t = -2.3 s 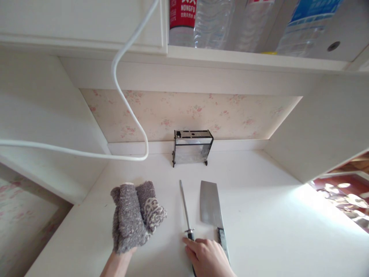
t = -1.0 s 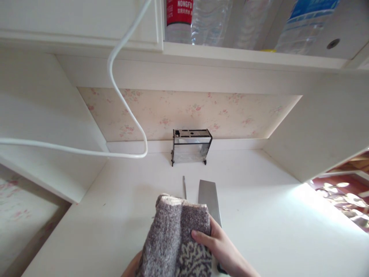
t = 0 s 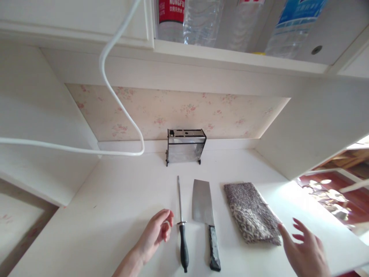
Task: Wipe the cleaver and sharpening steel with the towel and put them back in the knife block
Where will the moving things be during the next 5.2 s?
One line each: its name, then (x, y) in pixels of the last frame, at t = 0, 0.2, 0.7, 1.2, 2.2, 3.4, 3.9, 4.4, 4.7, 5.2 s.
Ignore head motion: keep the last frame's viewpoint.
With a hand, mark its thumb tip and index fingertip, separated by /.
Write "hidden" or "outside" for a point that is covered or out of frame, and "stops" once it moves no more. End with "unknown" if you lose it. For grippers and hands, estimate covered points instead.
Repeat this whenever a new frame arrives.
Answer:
cleaver: (205, 215) (205, 215) (208, 204) (211, 172) (215, 117) (202, 130) stops
black-handled sharpening steel: (182, 223) (182, 223) (182, 223) (182, 223) (182, 223) (181, 212) (192, 191) (187, 101) (184, 99) (190, 100)
left hand: (170, 210)/(174, 217) (173, 213)/(176, 221) (173, 213)/(175, 221) (173, 215)/(175, 223) (174, 215)/(174, 224) (179, 237)/(191, 232) (187, 191)/(197, 187) (184, 99)/(176, 95) (181, 97)/(175, 95) (188, 98)/(184, 94)
right hand: (275, 221)/(287, 217) (234, 239)/(223, 224) (219, 234)/(214, 228) unknown

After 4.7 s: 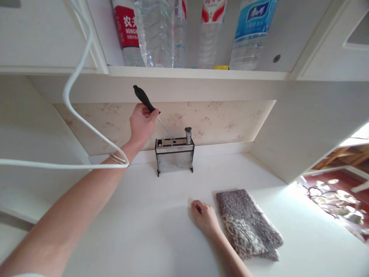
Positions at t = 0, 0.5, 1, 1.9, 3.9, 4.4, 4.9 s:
black-handled sharpening steel: (156, 114) (165, 113) (172, 129) (214, 138) stops
metal knife block: (175, 156) (175, 156) (175, 156) (175, 156) (205, 153) (209, 154) (213, 153)
left hand: (158, 110)/(152, 109) (167, 110)/(163, 107) (175, 126)/(172, 126) (154, 140)/(156, 142) (190, 148)/(192, 148) (196, 150)/(197, 150) (195, 166)/(196, 167)

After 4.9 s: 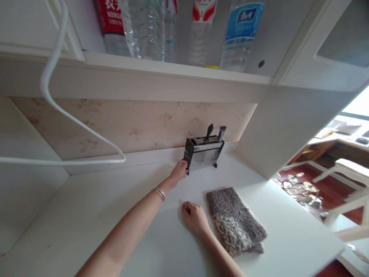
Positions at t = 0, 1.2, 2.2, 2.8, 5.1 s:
metal knife block: (204, 154) (197, 168) (197, 168) (197, 168) (174, 166)
left hand: (185, 167)/(187, 169) (139, 257)/(144, 258) (138, 270)/(145, 263) (136, 273)/(142, 274) (143, 236)/(146, 237)
right hand: (185, 208)/(182, 210) (142, 262)/(141, 263) (149, 250)/(145, 256) (148, 255)/(144, 263) (196, 149)/(193, 156)

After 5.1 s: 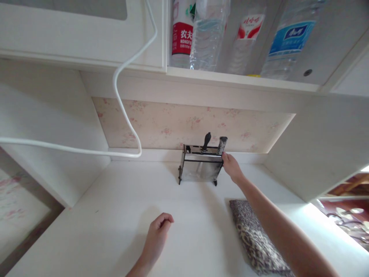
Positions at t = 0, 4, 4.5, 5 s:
cleaver: (221, 147) (221, 147) (200, 148) (182, 163)
black-handled sharpening steel: (205, 145) hidden (82, 247) (81, 247)
metal knife block: (201, 165) (180, 167) stops
right hand: (223, 152)/(219, 159) (197, 158)/(199, 148) (195, 156)/(198, 148) unknown

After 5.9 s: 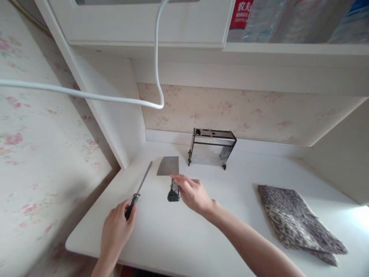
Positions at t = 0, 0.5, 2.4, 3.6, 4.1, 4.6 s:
gray patterned towel: (297, 222) (297, 222) (297, 222) (234, 201) (197, 201) (188, 202)
cleaver: (170, 172) (158, 189) (160, 186) stops
black-handled sharpening steel: (137, 195) (137, 193) (170, 163) stops
metal knife block: (211, 148) (211, 148) (211, 146) (180, 137) stops
left hand: (136, 207)/(130, 203) (136, 206)/(131, 202) (203, 147)/(197, 140) (171, 134)/(168, 130) (166, 145)/(162, 142) (161, 211)/(163, 200)
right hand: (182, 185)/(173, 182) (157, 210)/(153, 208) (158, 221)/(155, 210) (223, 198)/(223, 188) (186, 199)/(187, 185) (192, 194)/(193, 184)

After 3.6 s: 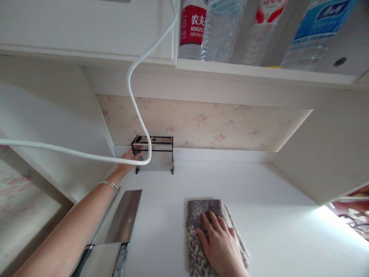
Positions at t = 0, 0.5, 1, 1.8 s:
gray patterned towel: (211, 235) (166, 247) (158, 246) (159, 255)
left hand: (141, 153)/(139, 148) (133, 170)/(129, 165) (120, 269)/(124, 250) (116, 276)/(121, 266)
right hand: (200, 229)/(201, 214) (154, 245)/(157, 221) (164, 232)/(166, 215) outside/(166, 268)

